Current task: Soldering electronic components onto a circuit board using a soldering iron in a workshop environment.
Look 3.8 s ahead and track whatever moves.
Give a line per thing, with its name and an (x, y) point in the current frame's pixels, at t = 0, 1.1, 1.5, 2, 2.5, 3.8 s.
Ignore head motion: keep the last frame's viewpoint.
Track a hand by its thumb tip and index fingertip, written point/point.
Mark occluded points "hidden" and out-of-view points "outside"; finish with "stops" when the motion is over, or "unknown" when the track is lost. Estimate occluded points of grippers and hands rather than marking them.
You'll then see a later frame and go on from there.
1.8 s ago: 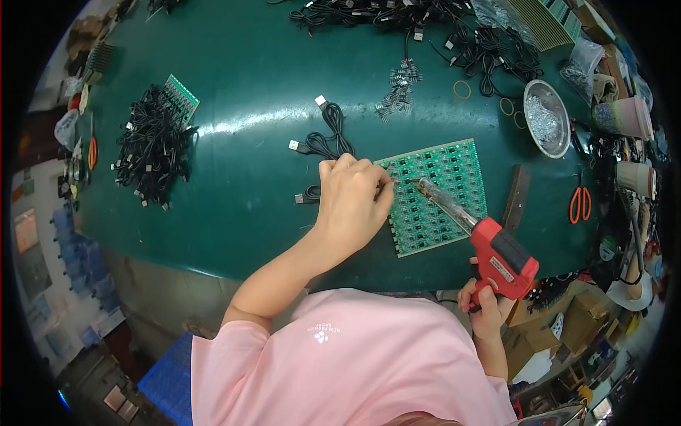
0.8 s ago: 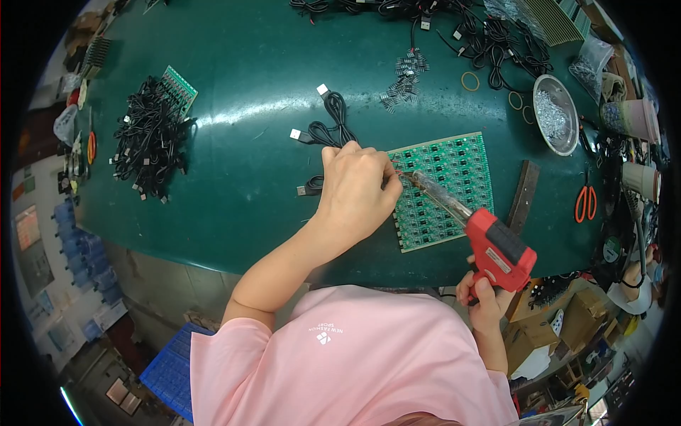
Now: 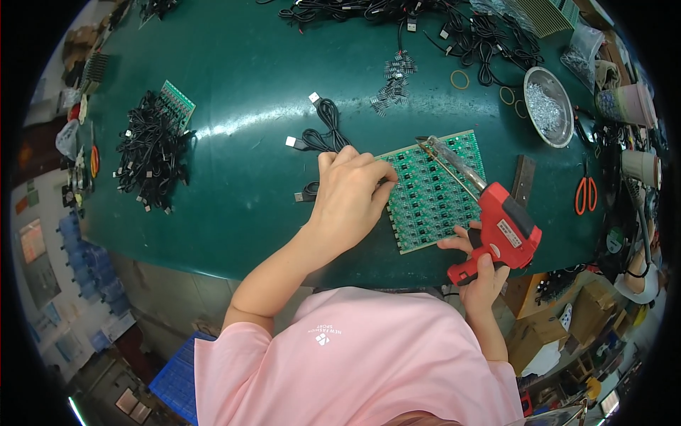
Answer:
red soldering gun: (500, 215) (485, 254) (494, 254) (485, 253) (491, 254) (562, 239)
left hand: (387, 184)/(389, 179) (390, 185)/(393, 180) (390, 184)/(393, 179) (390, 185)/(391, 180) (390, 184)/(392, 179) (437, 31)/(440, 30)
right hand: (488, 254)/(486, 218) (471, 289)/(465, 263) (481, 290)/(474, 258) (469, 289)/(466, 262) (473, 291)/(472, 255) (537, 264)/(544, 237)

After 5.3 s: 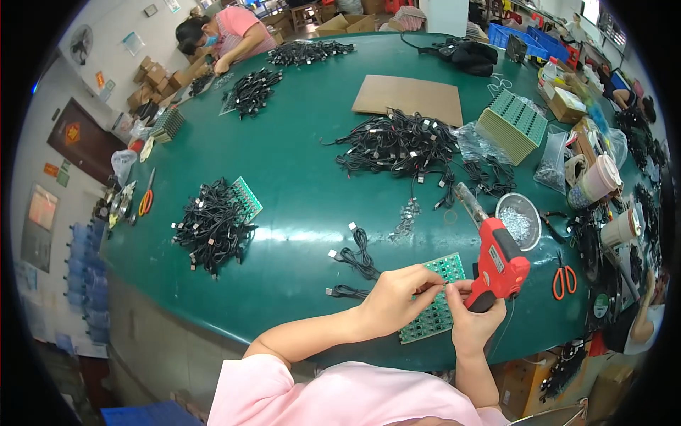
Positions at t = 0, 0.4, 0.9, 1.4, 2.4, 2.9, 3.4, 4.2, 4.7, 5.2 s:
red soldering gun: (497, 250) (484, 247) (494, 313) (476, 335) (487, 327) (475, 332) (524, 308) (484, 283) (489, 297) (477, 354)
coiled black USB cable: (417, 298) (407, 300) (346, 285) (347, 283) (348, 283) (348, 284) (348, 284) (349, 272) (351, 270) (354, 269)
left hand: (435, 288)/(437, 281) (426, 286)/(427, 287) (397, 301)/(398, 296) (395, 296)/(396, 290) (397, 296)/(397, 291) (397, 296)/(398, 291) (396, 296)/(397, 290) (389, 302)/(400, 289) (387, 305)/(401, 294) (390, 308)/(403, 299)
right hand: (450, 287)/(464, 277) (442, 288)/(453, 277) (484, 346)/(490, 324) (471, 363)/(468, 347) (478, 358)/(475, 338) (465, 363)/(466, 348) (514, 334)/(520, 316) (476, 307)/(469, 287) (478, 322)/(471, 304) (466, 383)/(458, 367)

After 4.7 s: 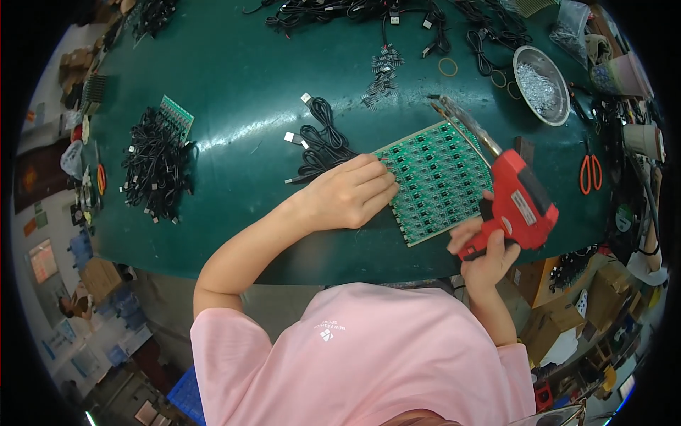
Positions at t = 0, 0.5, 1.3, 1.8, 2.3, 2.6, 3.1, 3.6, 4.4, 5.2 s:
red soldering gun: (515, 190) (497, 258) (485, 258) (481, 255) (487, 258) (481, 257) (482, 256) (492, 256) (613, 211) (602, 199)
left hand: (377, 200)/(395, 184) (383, 203)/(398, 190) (387, 189)/(398, 188) (387, 190)/(399, 189) (385, 190)/(399, 188) (384, 191)/(400, 190) (383, 193)/(399, 189) (381, 193)/(399, 188) (384, 191)/(401, 183) (467, 58)/(467, 52)
right hand: (503, 227)/(489, 193) (487, 299)/(474, 270) (476, 296)/(468, 269) (470, 294)/(466, 266) (477, 297)/(468, 274) (471, 294)/(463, 275) (473, 294)/(463, 277) (478, 296)/(474, 265) (593, 234)/(586, 200) (579, 216)/(579, 191)

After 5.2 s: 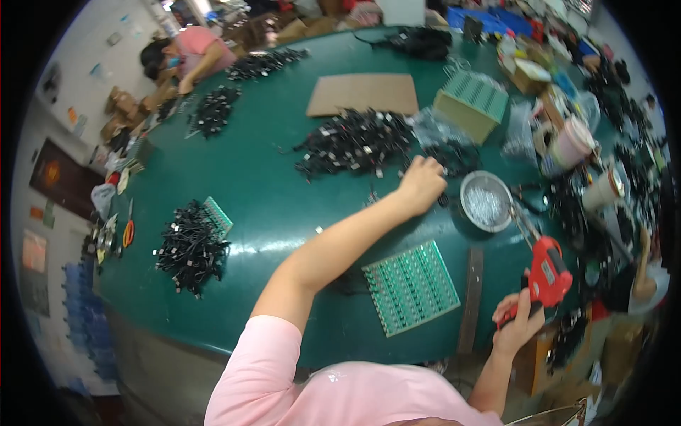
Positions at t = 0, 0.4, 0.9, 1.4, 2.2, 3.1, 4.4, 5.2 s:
red soldering gun: (547, 266) (546, 266) (460, 241) (441, 259) (436, 271) (454, 284) (466, 326) (474, 325)
coiled black USB cable: (437, 186) (419, 202) (389, 306) (364, 330) (369, 322) (338, 303) (350, 273) (348, 271)
left hand: (435, 195)/(436, 190) (432, 194)/(429, 193) (380, 310)/(382, 306) (355, 333)/(362, 322) (392, 321)/(393, 318) (341, 300)/(347, 294) (383, 298)/(381, 296) (381, 296)/(381, 290)
right hand: (527, 288)/(527, 271) (530, 287)/(527, 268) (428, 280)/(440, 251) (406, 307)/(420, 275) (402, 314)/(407, 304) (420, 319)/(423, 312) (457, 358)/(456, 344) (464, 360)/(465, 336)

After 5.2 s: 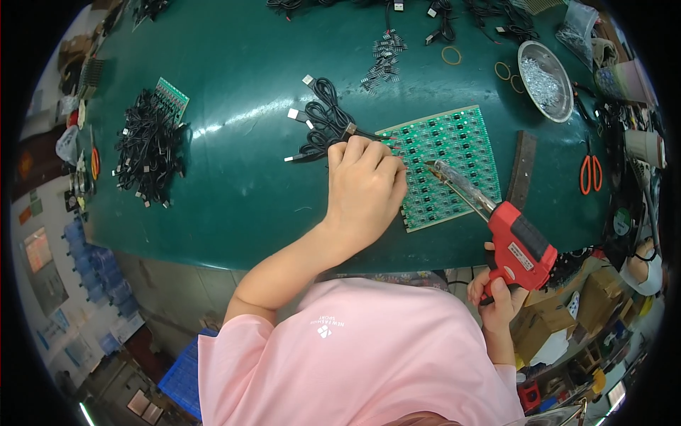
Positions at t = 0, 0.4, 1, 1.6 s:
red soldering gun: (512, 235) (507, 249) (493, 240) (502, 242)
right hand: (496, 280)/(497, 244) (490, 289)/(487, 254) (477, 282)/(476, 251) (485, 285)/(487, 249)

